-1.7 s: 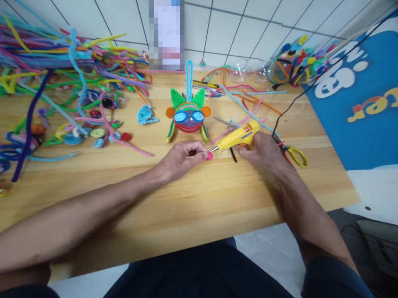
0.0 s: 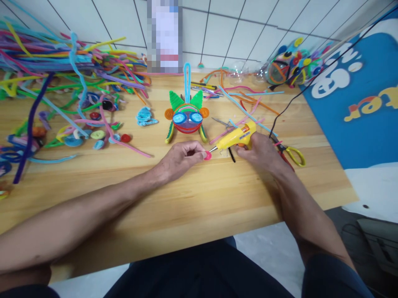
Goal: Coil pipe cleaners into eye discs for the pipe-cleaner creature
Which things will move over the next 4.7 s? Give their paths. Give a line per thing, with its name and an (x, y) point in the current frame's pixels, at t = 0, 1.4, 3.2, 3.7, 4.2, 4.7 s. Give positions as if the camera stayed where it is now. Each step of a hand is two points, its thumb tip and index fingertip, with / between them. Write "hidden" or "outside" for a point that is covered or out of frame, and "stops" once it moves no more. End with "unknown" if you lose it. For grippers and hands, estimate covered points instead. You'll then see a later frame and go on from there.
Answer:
yellow hot glue gun: (238, 135) (238, 136) (311, 116) stops
pink coiled pipe-cleaner disc: (208, 155) (208, 155) (201, 146) (200, 145) (206, 150) (206, 151)
left hand: (207, 154)/(204, 159) (208, 154)/(205, 160) (198, 143)/(195, 151) (198, 142)/(197, 150) (204, 148)/(203, 156) (205, 151)/(205, 157)
right hand: (238, 146)/(241, 147) (238, 146)/(239, 147) (304, 120)/(311, 119) (203, 147)/(207, 157) (207, 153)/(209, 161) (207, 154)/(209, 162)

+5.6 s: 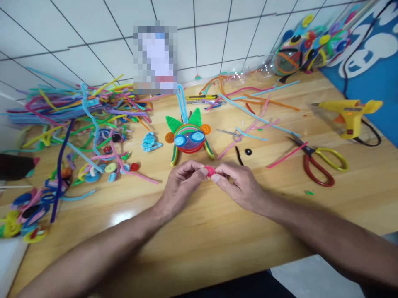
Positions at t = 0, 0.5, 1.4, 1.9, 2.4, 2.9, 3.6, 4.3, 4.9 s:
right hand: (213, 175)/(216, 183) (214, 174)/(220, 184) (215, 174)/(224, 186) (216, 174)/(223, 186) (215, 174)/(223, 186) (214, 174)/(219, 185) (213, 174)/(215, 183) (213, 174)/(216, 184) (214, 176)/(221, 186)

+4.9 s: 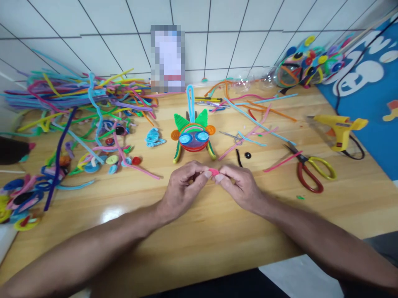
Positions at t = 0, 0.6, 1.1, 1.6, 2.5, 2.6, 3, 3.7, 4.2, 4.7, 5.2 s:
pink coiled pipe-cleaner disc: (213, 172) (217, 180) (217, 179) (216, 176) (215, 176) (216, 176) (214, 175) stops
left hand: (210, 175)/(214, 177) (211, 184)/(219, 183) (211, 183)/(219, 182) (212, 178)/(215, 180) (214, 178)/(215, 183) stops
right hand: (216, 175)/(222, 186) (218, 180)/(223, 190) (217, 180)/(225, 190) (216, 179)/(226, 190) (218, 178)/(229, 191) (218, 178)/(229, 191) (217, 177)/(227, 190) (215, 176)/(225, 188) stops

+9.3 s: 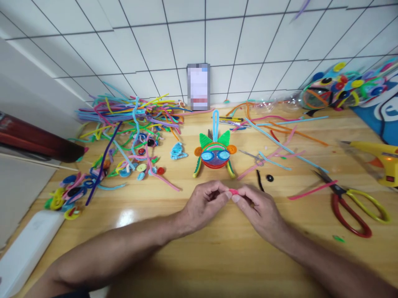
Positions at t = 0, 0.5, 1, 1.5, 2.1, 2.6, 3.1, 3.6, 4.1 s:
right hand: (234, 194)/(233, 202) (235, 195)/(237, 205) (234, 196)/(234, 203) (235, 195)/(237, 204) (234, 194)/(235, 202) (233, 195)/(236, 203) stops

